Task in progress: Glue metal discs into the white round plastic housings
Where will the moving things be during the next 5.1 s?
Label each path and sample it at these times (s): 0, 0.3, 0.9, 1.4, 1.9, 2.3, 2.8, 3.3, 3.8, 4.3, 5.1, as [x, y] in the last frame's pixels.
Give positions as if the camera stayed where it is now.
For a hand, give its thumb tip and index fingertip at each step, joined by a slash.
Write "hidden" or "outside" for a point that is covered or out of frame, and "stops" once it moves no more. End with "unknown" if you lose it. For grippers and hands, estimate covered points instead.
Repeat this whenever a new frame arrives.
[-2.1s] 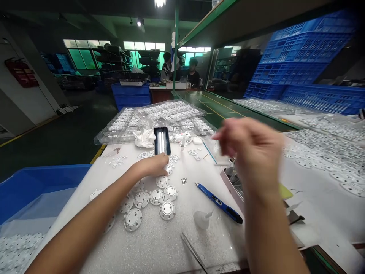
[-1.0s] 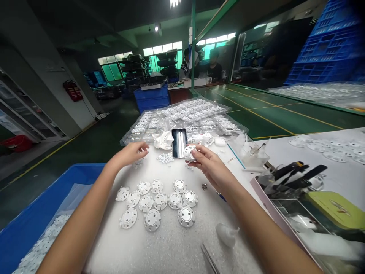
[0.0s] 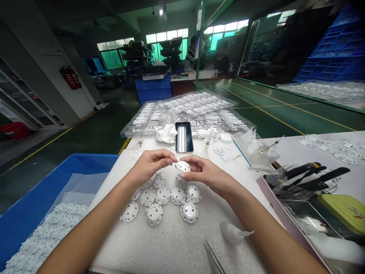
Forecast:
white round plastic housing: [182, 167] [181, 174] [183, 176] [183, 172] [183, 172] [184, 177] [184, 179] [185, 182] [186, 182] [182, 176] [181, 178]
translucent plastic glue bottle: [233, 234] [233, 234] [233, 234] [233, 234] [231, 235] [238, 206] [225, 179] [230, 192] [229, 192] [240, 174] [197, 178]
left hand: [174, 159]/[176, 161] [178, 166]/[181, 168] [180, 171]/[182, 168] [179, 178]/[182, 169] [185, 170]/[178, 164] [187, 175]/[181, 170] [188, 176]/[184, 172] [189, 180]/[184, 175] [191, 181]/[185, 176] [185, 174]/[177, 170] [185, 176]/[178, 172]
right hand: [180, 176]/[176, 161] [179, 183]/[175, 171] [183, 181]/[177, 170] [193, 164]/[187, 161] [229, 241]/[228, 222] [227, 211]/[224, 196] [214, 173]/[217, 164] [226, 188]/[239, 184] [223, 187]/[234, 184] [236, 172]/[240, 166] [233, 204]/[244, 190]

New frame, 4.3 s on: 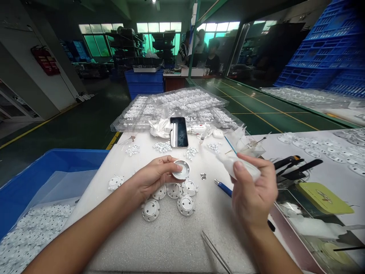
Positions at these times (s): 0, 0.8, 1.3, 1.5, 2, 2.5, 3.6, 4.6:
white round plastic housing: [181, 170] [181, 172] [185, 177] [184, 178] [187, 182] [192, 191] stops
translucent plastic glue bottle: [238, 167] [194, 172] stops
thin dark metal applicator rod: [349, 248] [349, 248] [349, 248] [349, 248] outside [270, 207] outside outside
left hand: [185, 168]/[176, 164] [185, 170]/[177, 166] [190, 179]/[183, 171] [190, 179]/[183, 172] [192, 181]/[186, 175] [199, 190]/[192, 184] stops
right hand: [236, 165]/[238, 160] [232, 195]/[244, 182] [337, 261]/[350, 255] [332, 259]/[338, 254] outside [292, 220]/[283, 210] outside outside

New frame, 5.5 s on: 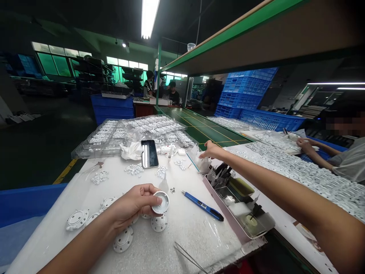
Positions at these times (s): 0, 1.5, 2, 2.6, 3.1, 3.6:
white round plastic housing: [160, 202] [160, 203] [154, 194] [147, 184] [145, 177] [149, 179]
thin toothpick: hidden hidden [199, 129] [165, 154] hidden hidden
left hand: [165, 200]/[160, 197] [165, 201]/[160, 197] [159, 193]/[154, 189] [151, 183]/[145, 179] [148, 176]/[139, 169] [148, 184]/[145, 173]
right hand: [200, 152]/[203, 150] [193, 157]/[195, 151] [203, 128]/[206, 122] [167, 154]/[164, 157] [151, 178]/[151, 176] [151, 175]/[147, 176]

